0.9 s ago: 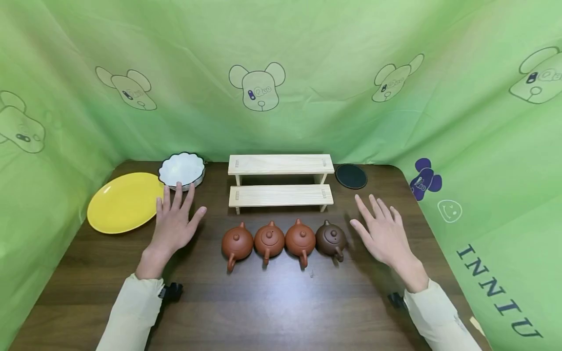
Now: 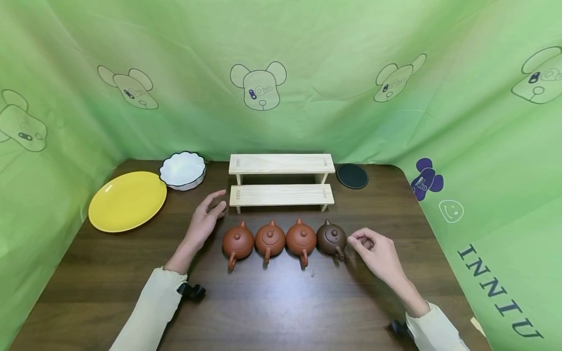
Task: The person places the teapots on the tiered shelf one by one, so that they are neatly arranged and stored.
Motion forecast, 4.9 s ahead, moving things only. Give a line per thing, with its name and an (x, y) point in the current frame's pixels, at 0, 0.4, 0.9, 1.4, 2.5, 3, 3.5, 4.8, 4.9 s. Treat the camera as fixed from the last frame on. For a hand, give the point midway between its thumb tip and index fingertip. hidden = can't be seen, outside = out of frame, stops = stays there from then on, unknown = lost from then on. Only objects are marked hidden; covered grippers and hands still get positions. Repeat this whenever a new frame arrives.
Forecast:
dark brown clay teapot: (332, 239) (332, 239) (331, 238) (331, 238) (336, 208) (314, 196) (293, 182) (262, 161) (261, 160)
right hand: (354, 241) (348, 254) (342, 258) (342, 257) (346, 226) (322, 213) (297, 198) (261, 169) (260, 168)

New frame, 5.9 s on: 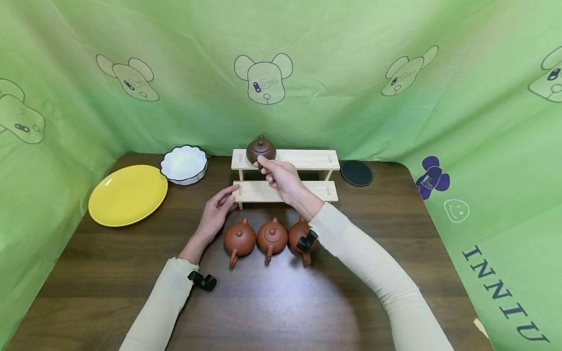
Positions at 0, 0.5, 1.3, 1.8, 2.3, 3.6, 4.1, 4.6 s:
right hand: (259, 160) (260, 161) (270, 162) (284, 165) (292, 180) (316, 230) (322, 247) (318, 258)

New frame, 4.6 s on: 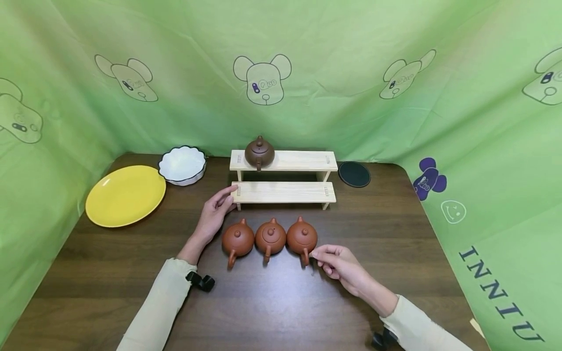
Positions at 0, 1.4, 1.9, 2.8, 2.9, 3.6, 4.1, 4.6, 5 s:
reddish clay teapot: (302, 237) (302, 237) (307, 232) (312, 199) (312, 196) (307, 169) (305, 162) (303, 156) (303, 155)
right hand: (316, 258) (304, 261) (308, 254) (313, 220) (313, 216) (306, 185) (304, 175) (304, 168) (304, 166)

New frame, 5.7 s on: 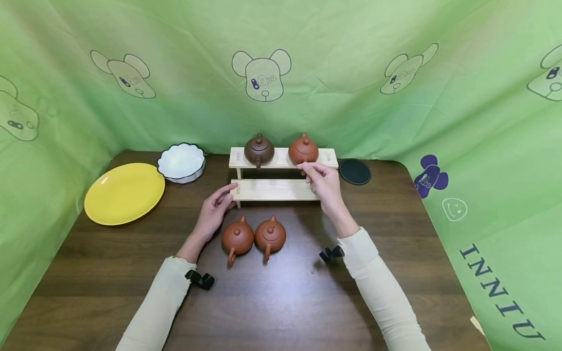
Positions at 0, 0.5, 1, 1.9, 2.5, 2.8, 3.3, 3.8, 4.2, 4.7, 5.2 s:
right hand: (304, 164) (311, 166) (323, 173) (317, 201) (301, 222) (294, 233) (282, 253) (274, 260) (271, 257) stops

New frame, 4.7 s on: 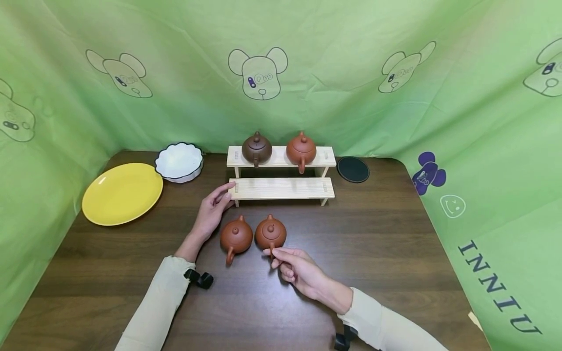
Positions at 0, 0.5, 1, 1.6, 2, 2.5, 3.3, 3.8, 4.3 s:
reddish clay teapot with ringed lid: (270, 234) (271, 233) (273, 229) (272, 214) (269, 201) (265, 192) (263, 183) stops
right hand: (270, 254) (269, 253) (272, 249) (272, 233) (269, 220) (265, 208) (262, 197) stops

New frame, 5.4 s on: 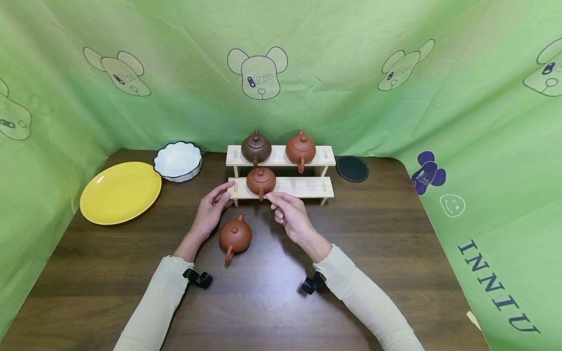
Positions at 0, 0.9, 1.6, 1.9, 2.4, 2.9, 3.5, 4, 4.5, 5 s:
right hand: (272, 196) (265, 221) (261, 239) (257, 247) (247, 258) (238, 265) (232, 264) (235, 265) (232, 263) (233, 261)

